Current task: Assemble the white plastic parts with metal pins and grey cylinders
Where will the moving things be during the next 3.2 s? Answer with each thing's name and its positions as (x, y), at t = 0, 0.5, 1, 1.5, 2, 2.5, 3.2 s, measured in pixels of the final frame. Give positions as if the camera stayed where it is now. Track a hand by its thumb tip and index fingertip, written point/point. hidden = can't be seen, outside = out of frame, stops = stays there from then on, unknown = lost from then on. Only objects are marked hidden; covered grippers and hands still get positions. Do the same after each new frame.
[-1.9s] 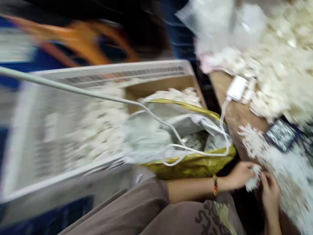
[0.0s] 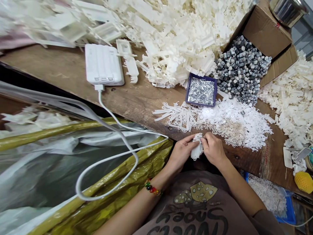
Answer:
white plastic housing part: (197, 146) (209, 142) (211, 142) (218, 139) (218, 140) (237, 153) (235, 146)
left hand: (201, 142)/(202, 136) (214, 140)/(214, 132) (216, 140)/(217, 133) (223, 138)/(223, 131) (224, 137)/(223, 129) (242, 156)/(244, 148) (240, 147)/(241, 137)
right hand: (203, 139)/(203, 144) (219, 129)/(219, 132) (230, 120)/(227, 121) (225, 130)/(224, 132) (222, 130)/(221, 132) (257, 149)/(255, 149) (239, 146)/(235, 142)

